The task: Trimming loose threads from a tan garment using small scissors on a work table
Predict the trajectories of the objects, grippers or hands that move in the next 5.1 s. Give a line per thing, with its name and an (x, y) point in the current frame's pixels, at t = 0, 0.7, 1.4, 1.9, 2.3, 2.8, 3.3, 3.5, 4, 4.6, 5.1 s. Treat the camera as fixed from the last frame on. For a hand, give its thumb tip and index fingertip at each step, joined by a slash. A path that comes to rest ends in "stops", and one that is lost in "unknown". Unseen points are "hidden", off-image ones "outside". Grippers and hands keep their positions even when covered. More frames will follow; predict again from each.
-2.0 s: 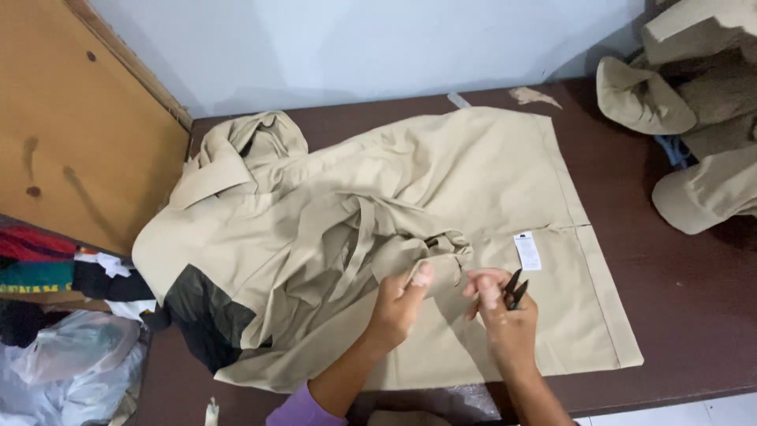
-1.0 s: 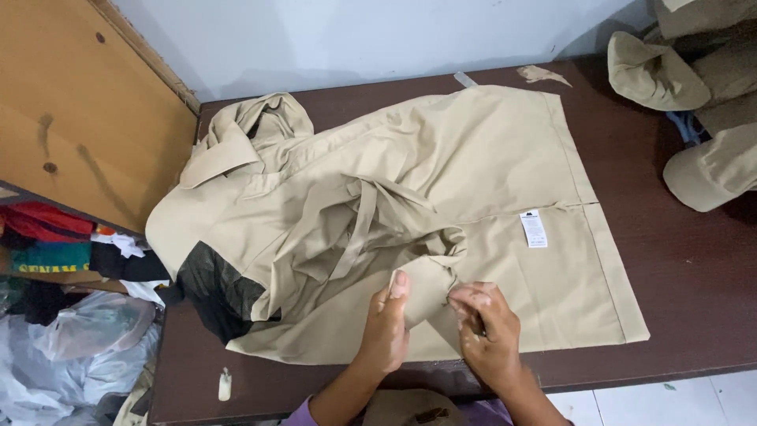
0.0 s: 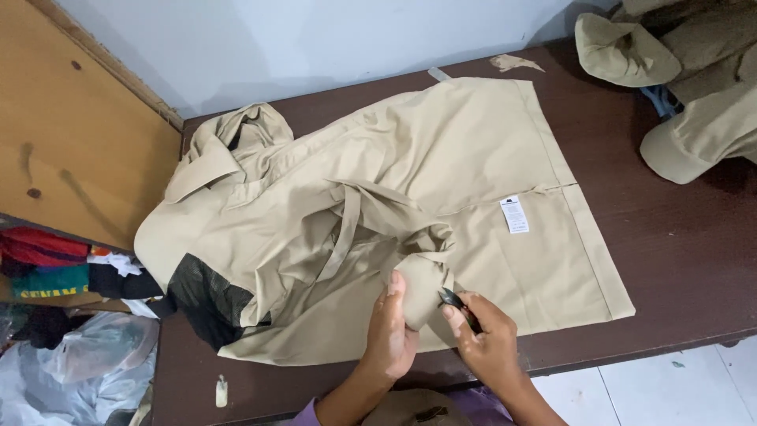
small black thread snips: (460, 309) (461, 309) (467, 315) (464, 317) (480, 313) (464, 356) (492, 385) (465, 326) (435, 265) (432, 238) (469, 252)
left hand: (393, 274)/(426, 264) (425, 301)/(444, 295) (426, 305)/(445, 301) (431, 307)/(444, 305) (430, 307)/(446, 304) (407, 292)/(412, 303) (375, 286)/(380, 300) (373, 286)/(376, 302) (347, 268)/(363, 257) (330, 277)/(346, 264) (341, 267)/(371, 259)
right hand: (447, 310)/(445, 306) (449, 312)/(452, 302) (454, 320)/(462, 309) (457, 326)/(461, 312) (455, 318)/(459, 298) (441, 346)/(446, 356) (464, 387)/(477, 390) (434, 333)/(432, 335) (408, 272)/(396, 251) (399, 260)/(410, 221) (455, 251)/(437, 251)

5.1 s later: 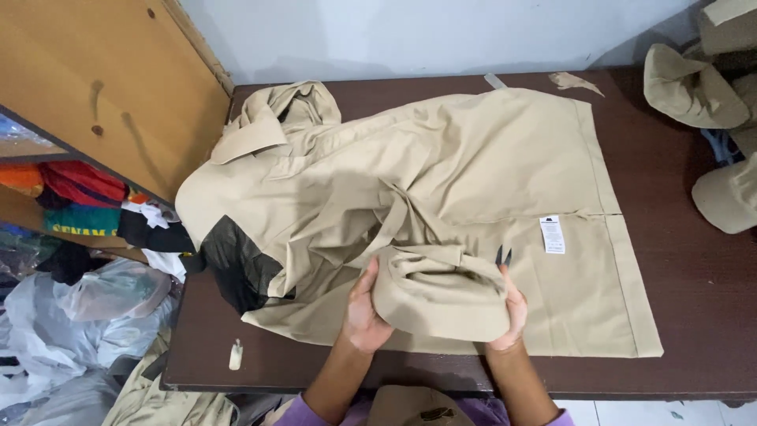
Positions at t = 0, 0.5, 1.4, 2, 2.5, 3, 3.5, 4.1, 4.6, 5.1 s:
small black thread snips: (503, 262) (478, 284) (482, 312) (485, 332) (489, 382) (478, 359) (479, 360) (485, 358) stops
left hand: (374, 253)/(404, 250) (402, 302)/(408, 289) (404, 311)/(407, 292) (408, 336)/(417, 322) (424, 324)/(429, 309) (425, 330)/(430, 326) (427, 327)/(433, 324) (431, 325)/(436, 304) (433, 324)/(439, 311) (434, 323)/(439, 322)
right hand: (489, 258)/(470, 255) (461, 279)/(452, 271) (585, 360)/(579, 392) (456, 329)/(455, 337) (464, 374)/(465, 391) (474, 364)/(478, 343) (465, 360)/(473, 348) (473, 360)/(482, 348) stops

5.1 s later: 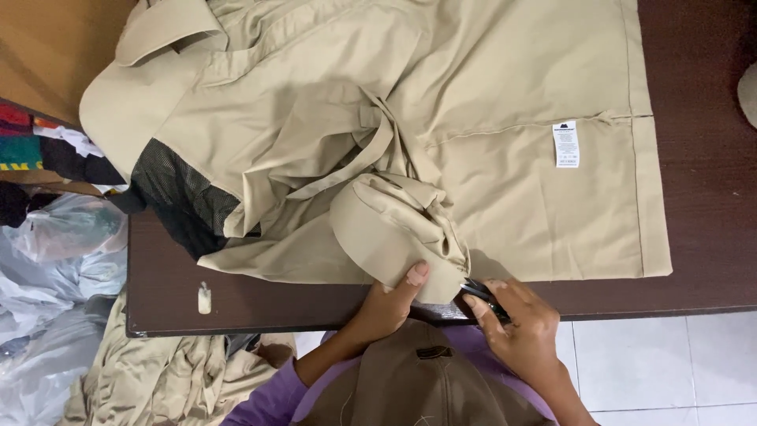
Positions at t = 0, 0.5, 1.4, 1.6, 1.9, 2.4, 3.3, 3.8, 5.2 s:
small black thread snips: (484, 296) (494, 294) (490, 282) (492, 289) (511, 341) (493, 248) (489, 319) (492, 348) (470, 289)
left hand: (426, 265)/(432, 262) (432, 269)/(440, 267) (422, 265)/(429, 260) (422, 266)/(425, 238) (416, 262)/(396, 278) (420, 270)/(420, 250) (423, 267)/(417, 238) (415, 262)/(411, 235) (405, 251)/(416, 237)
right hand: (469, 298)/(481, 286) (467, 294)/(477, 305) (471, 285)/(477, 297) (461, 283)/(459, 269) (477, 350)/(491, 357) (463, 258)/(460, 260) (464, 321)/(464, 334) (453, 347)/(456, 352) (451, 289)/(454, 272)

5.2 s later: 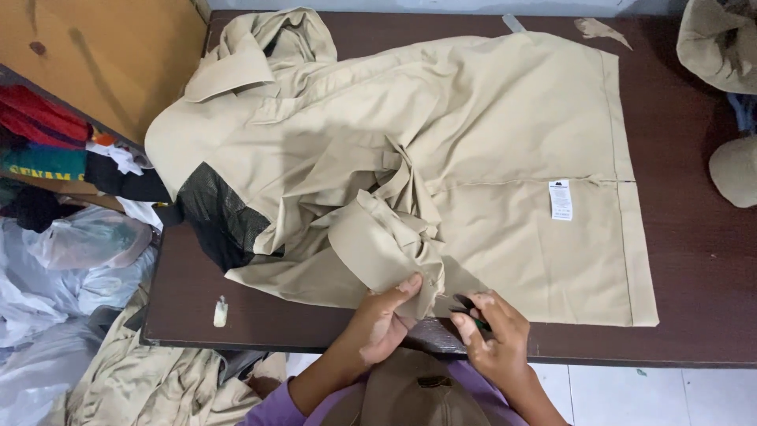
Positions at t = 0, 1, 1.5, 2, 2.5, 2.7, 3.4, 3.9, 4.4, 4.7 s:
small black thread snips: (475, 316) (463, 323) (499, 306) (506, 334) (502, 342) (501, 318) (467, 315) (486, 307) (476, 331) (498, 281)
left hand: (417, 279)/(427, 267) (425, 281)/(432, 260) (437, 282)/(438, 255) (438, 285)/(437, 258) (439, 280)/(448, 265) (440, 283)/(443, 255) (458, 320)/(463, 292) (429, 305)/(429, 290) (395, 274)/(396, 254) (390, 279)/(390, 263)
right hand: (458, 314)/(461, 300) (448, 325)/(456, 312) (483, 304)/(483, 298) (472, 324)/(469, 336) (474, 338)/(473, 353) (476, 306)/(467, 304) (473, 313)/(454, 293) (459, 299)/(458, 301) (449, 334)/(455, 332) (469, 280)/(474, 296)

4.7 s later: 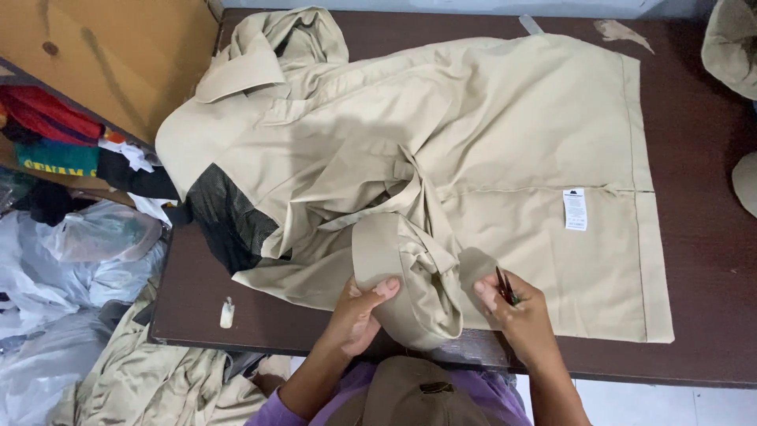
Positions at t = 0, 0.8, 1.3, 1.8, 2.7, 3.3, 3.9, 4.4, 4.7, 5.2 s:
small black thread snips: (506, 289) (540, 314) (589, 295) (585, 303) (579, 317) (687, 337) (565, 317) (455, 270) (411, 266) (411, 286)
left hand: (396, 284)/(396, 267) (492, 329)/(502, 298) (461, 267)/(464, 254) (456, 320)/(422, 339) (462, 324)/(467, 292) (396, 271)/(407, 260) (427, 253)/(432, 250) (381, 222)/(377, 214) (378, 225)/(377, 218) (378, 228)/(380, 223)
right hand: (477, 287)/(481, 303) (507, 296)/(518, 275) (555, 282)/(545, 288) (557, 291)/(549, 302) (577, 301)/(553, 291) (691, 349)/(680, 307) (534, 304)/(525, 292) (428, 270)/(430, 262) (420, 285)/(408, 265) (390, 362)/(374, 350)

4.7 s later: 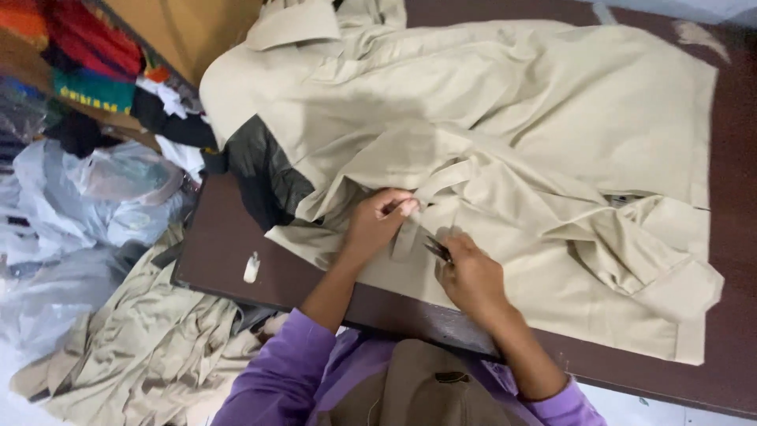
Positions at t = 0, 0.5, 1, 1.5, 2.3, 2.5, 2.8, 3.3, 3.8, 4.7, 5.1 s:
tan long-sleeved shirt: (464, 169) (458, 171) (460, 168) (462, 168) (471, 168) (462, 172) (463, 179) (461, 170) (442, 172) (488, 89) (545, 2)
small black thread snips: (440, 250) (438, 270) (436, 292) (434, 316) (593, 309) (655, 268) (632, 220) (470, 262) outside hidden hidden
left hand: (413, 203)/(412, 196) (414, 206)/(416, 202) (411, 205)/(415, 201) (410, 205)/(414, 201) (404, 362)/(393, 360) (395, 252)/(400, 236) (389, 217)/(379, 173) (350, 198)/(347, 195) (251, 173)/(247, 172) outside (228, 46)/(239, 29)
right hand: (446, 270)/(437, 248) (409, 341)/(394, 326) (406, 347)/(386, 345) (422, 307)/(412, 319) (558, 314)/(559, 316) (627, 269)/(645, 226) (624, 222)/(621, 216) (477, 277)/(456, 231) (745, 222)/(731, 218) outside outside

